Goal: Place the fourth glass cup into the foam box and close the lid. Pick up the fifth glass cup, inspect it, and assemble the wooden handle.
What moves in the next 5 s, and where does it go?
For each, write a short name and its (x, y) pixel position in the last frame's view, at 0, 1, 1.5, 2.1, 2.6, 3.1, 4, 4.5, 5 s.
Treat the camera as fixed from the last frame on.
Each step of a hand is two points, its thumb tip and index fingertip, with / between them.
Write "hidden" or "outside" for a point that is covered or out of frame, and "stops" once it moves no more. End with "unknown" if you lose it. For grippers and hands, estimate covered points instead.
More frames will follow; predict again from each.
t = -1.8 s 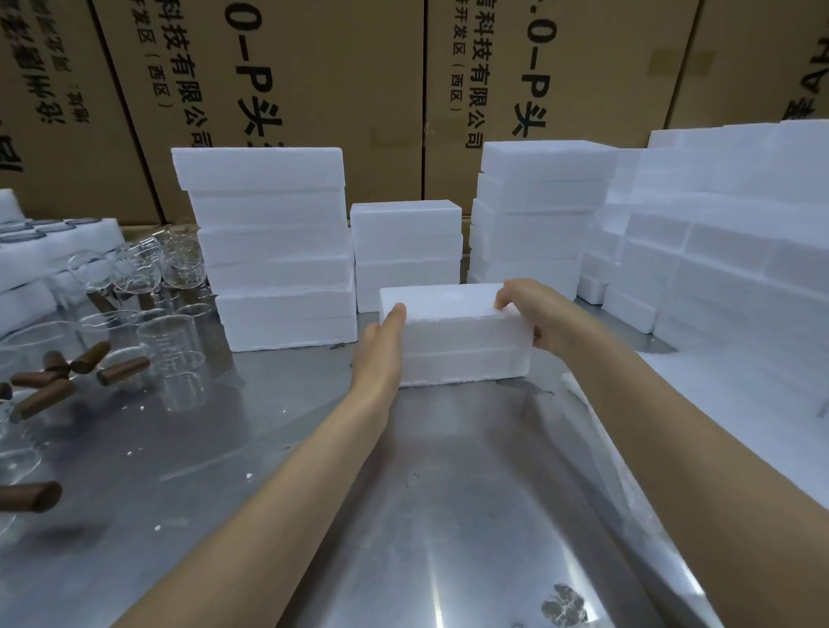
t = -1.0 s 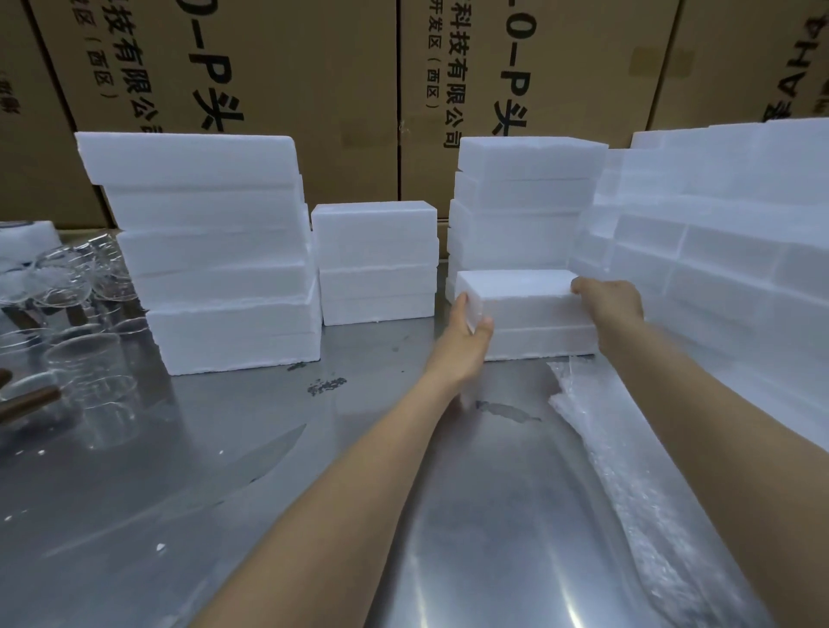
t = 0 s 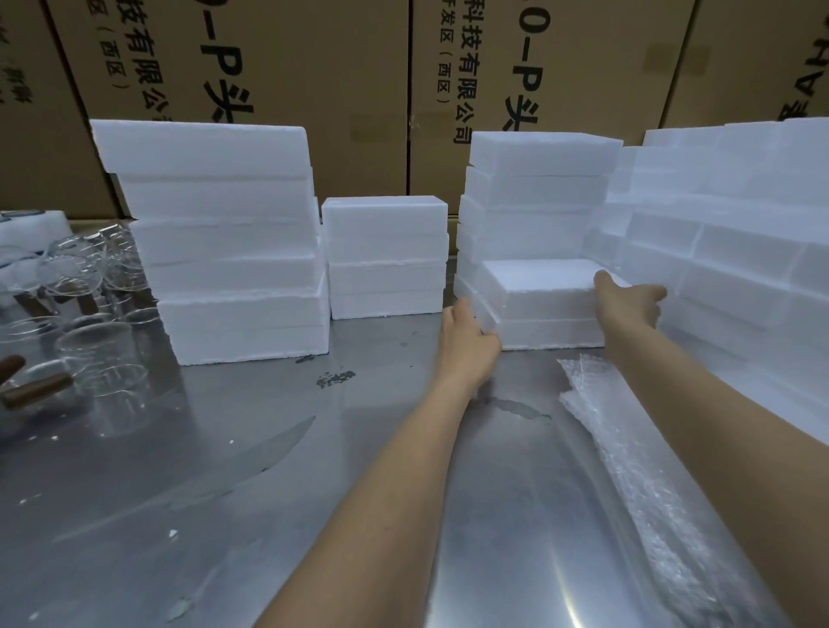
glass cup with wooden handle: (100, 359) (100, 359) (94, 364) (131, 411) (248, 371) (338, 358) (368, 379) (344, 390) (387, 379)
left hand: (487, 330)/(475, 301) (251, 374)/(252, 360) (168, 380)/(140, 359) (216, 402)/(202, 354) (303, 352)/(239, 323) (349, 361)/(352, 330) (406, 399)/(381, 333) (353, 330)/(351, 353) (357, 364)/(389, 325)
right hand: (607, 274)/(639, 294) (401, 399)/(386, 404) (400, 399)/(385, 408) (398, 399)/(385, 412) (389, 385)/(385, 402) (384, 355)/(385, 383) (423, 337)/(440, 404) (407, 337)/(419, 410) (450, 338)/(451, 413)

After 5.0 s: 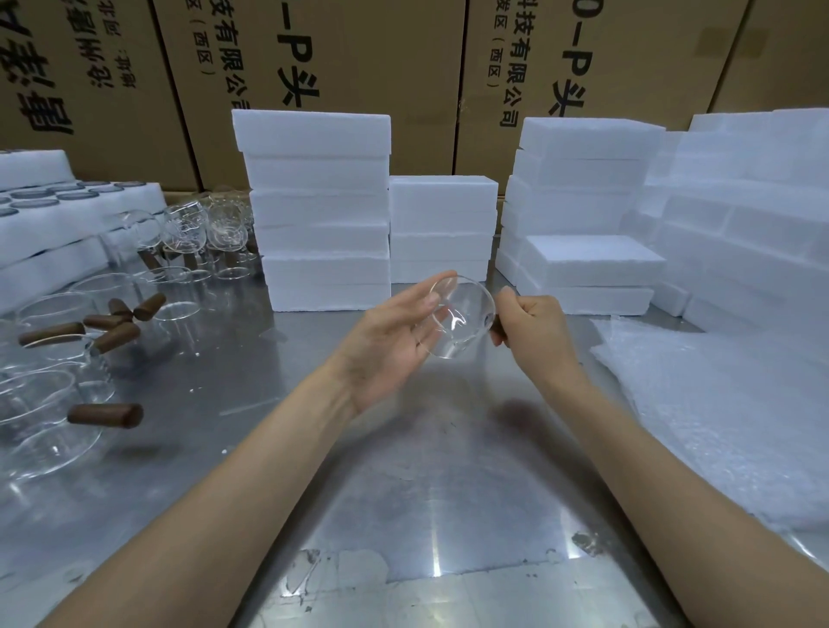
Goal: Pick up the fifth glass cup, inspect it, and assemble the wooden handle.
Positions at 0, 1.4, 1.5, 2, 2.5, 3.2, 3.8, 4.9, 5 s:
glass cup with wooden handle: (459, 315) (450, 318) (444, 320) (453, 330) (474, 327) (439, 329) (432, 329) (425, 321) (425, 315)
left hand: (439, 300)/(459, 276) (470, 291)/(439, 271) (481, 304)/(441, 266) (453, 303)/(453, 288) (462, 355)/(464, 280) (476, 310)/(441, 295) (468, 335)/(437, 308) (449, 323)/(426, 294) (452, 320)/(420, 283)
right hand: (504, 291)/(506, 344) (482, 297)/(480, 335) (475, 305)/(478, 341) (483, 318)/(486, 343) (486, 327)/(515, 334) (475, 324)/(471, 348) (472, 301)/(472, 332) (465, 304)/(457, 315) (472, 294)/(462, 307)

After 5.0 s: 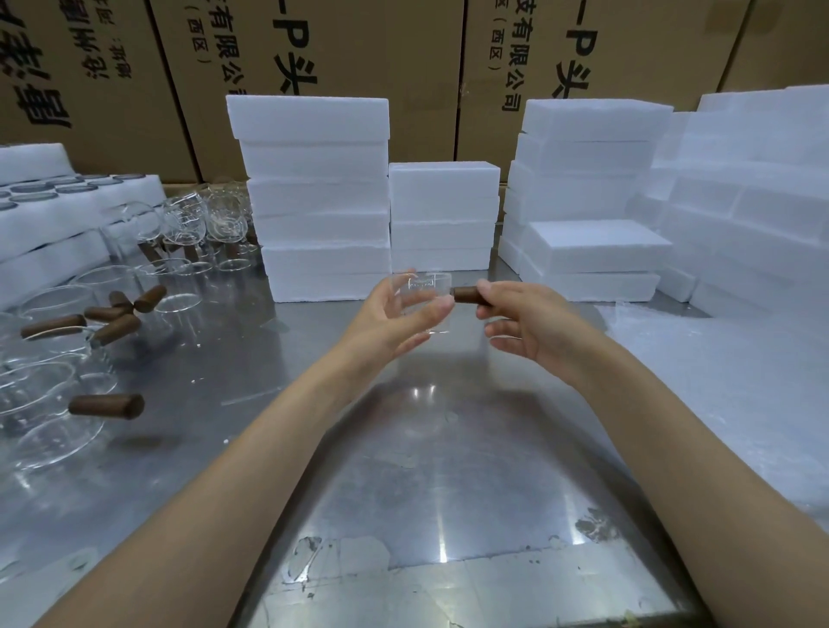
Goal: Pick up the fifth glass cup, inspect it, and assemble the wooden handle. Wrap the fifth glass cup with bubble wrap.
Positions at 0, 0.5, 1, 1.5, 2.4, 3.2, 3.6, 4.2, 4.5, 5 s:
glass cup with wooden handle: (425, 302) (441, 289) (452, 273) (448, 292) (437, 282) (436, 289) (444, 297) (437, 318) (438, 323) (439, 325)
left hand: (453, 306)/(421, 271) (453, 320)/(421, 263) (460, 317)/(417, 236) (445, 315)/(435, 258) (443, 306)/(427, 246) (437, 316)/(419, 258) (438, 320)/(429, 262) (439, 338)/(417, 300) (438, 346)/(419, 305) (443, 340)/(419, 302)
right hand: (474, 281)/(464, 294) (488, 263)/(478, 285) (474, 274)/(450, 289) (425, 301)/(458, 290) (432, 298)/(450, 282) (482, 266)/(464, 277) (507, 280)/(501, 283) (504, 308)/(494, 304) (505, 317)/(489, 318) (606, 332)/(621, 318)

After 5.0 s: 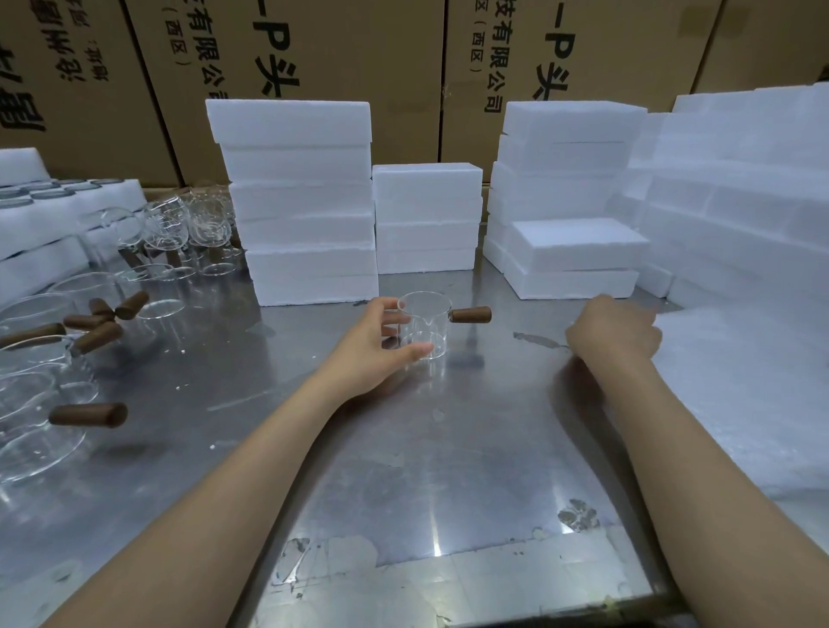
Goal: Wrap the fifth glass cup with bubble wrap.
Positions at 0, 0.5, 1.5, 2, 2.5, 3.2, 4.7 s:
glass cup with wooden handle: (424, 325) (425, 325) (426, 329) (426, 329) (426, 329) (432, 324) (485, 302)
bubble wrap sheet: (725, 382) (702, 349) (647, 328) (480, 300) (392, 304) (420, 304) (405, 296)
left hand: (428, 340)/(405, 303) (429, 338)/(406, 300) (424, 307)/(393, 277) (446, 270)/(444, 267) (305, 260)/(312, 255) (373, 254)/(327, 230) (369, 287)/(371, 285)
right hand: (587, 328)/(601, 314) (590, 307)/(580, 271) (584, 243)/(579, 227) (417, 298)/(425, 241) (492, 271)/(488, 314) (450, 279)/(466, 304) (531, 245)/(512, 279)

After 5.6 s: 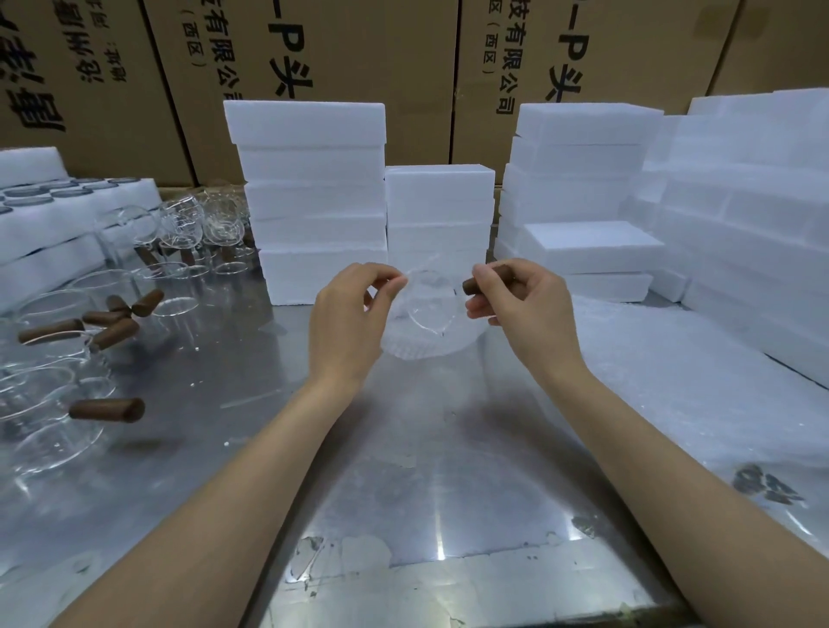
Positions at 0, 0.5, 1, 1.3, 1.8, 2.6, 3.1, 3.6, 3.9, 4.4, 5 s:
glass cup with wooden handle: (433, 303) (428, 301) (424, 299) (426, 300) (436, 283) (436, 300) (430, 318) (374, 266) (400, 272) (424, 329) (421, 339)
bubble wrap sheet: (434, 308) (405, 304) (440, 305) (451, 306) (452, 293) (456, 307) (455, 319) (401, 252) (439, 262) (453, 299) (441, 307)
left hand: (398, 275)/(402, 282) (474, 283)/(477, 282) (358, 246)/(366, 252) (403, 265)/(403, 278) (449, 297)/(433, 302) (447, 340)/(427, 286) (449, 347)/(435, 293) (394, 273)/(393, 276) (423, 295)/(416, 291) (446, 354)/(440, 330) (430, 370)/(440, 329)
right hand: (478, 262)/(472, 281) (443, 314)/(432, 323) (481, 298)/(469, 305) (480, 307)/(460, 298) (477, 295)/(466, 294) (480, 296)/(467, 304) (472, 294)/(460, 307) (461, 274)/(469, 287) (476, 280)/(470, 294) (496, 280)/(495, 289) (457, 365)/(433, 304)

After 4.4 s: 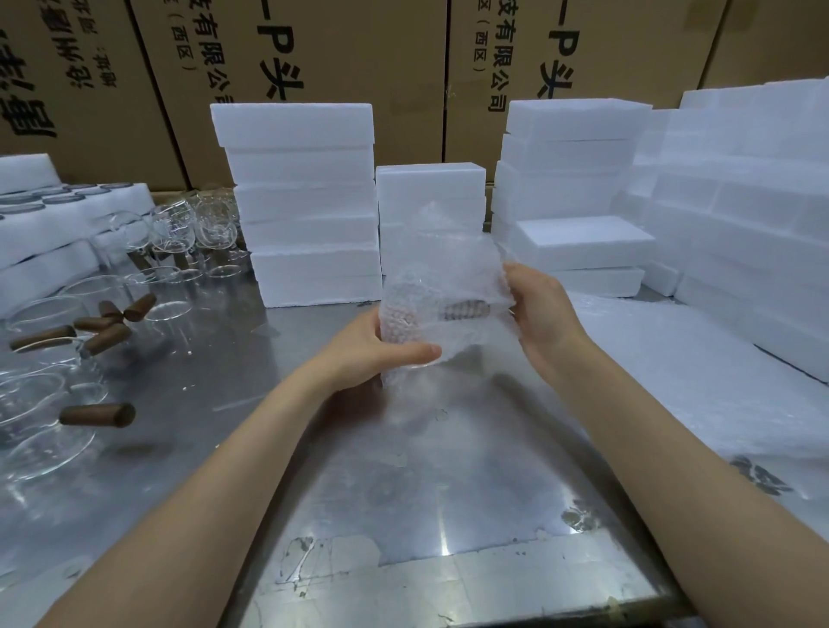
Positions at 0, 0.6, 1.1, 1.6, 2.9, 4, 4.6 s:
glass cup with wooden handle: (413, 329) (413, 338) (415, 339) (420, 340) (414, 342) (429, 348) (435, 343)
bubble wrap sheet: (443, 298) (433, 306) (443, 302) (431, 305) (415, 333) (431, 343) (445, 340)
left hand: (437, 353)/(431, 329) (422, 369)/(432, 328) (427, 370)/(431, 333) (430, 369)/(432, 335) (407, 325)/(421, 312) (443, 329)/(418, 356) (462, 349)/(429, 353)
right hand: (485, 278)/(484, 288) (447, 363)/(422, 303) (461, 275)/(463, 296) (443, 275)/(430, 281) (404, 324)/(423, 338) (441, 333)/(417, 307) (478, 290)/(470, 311)

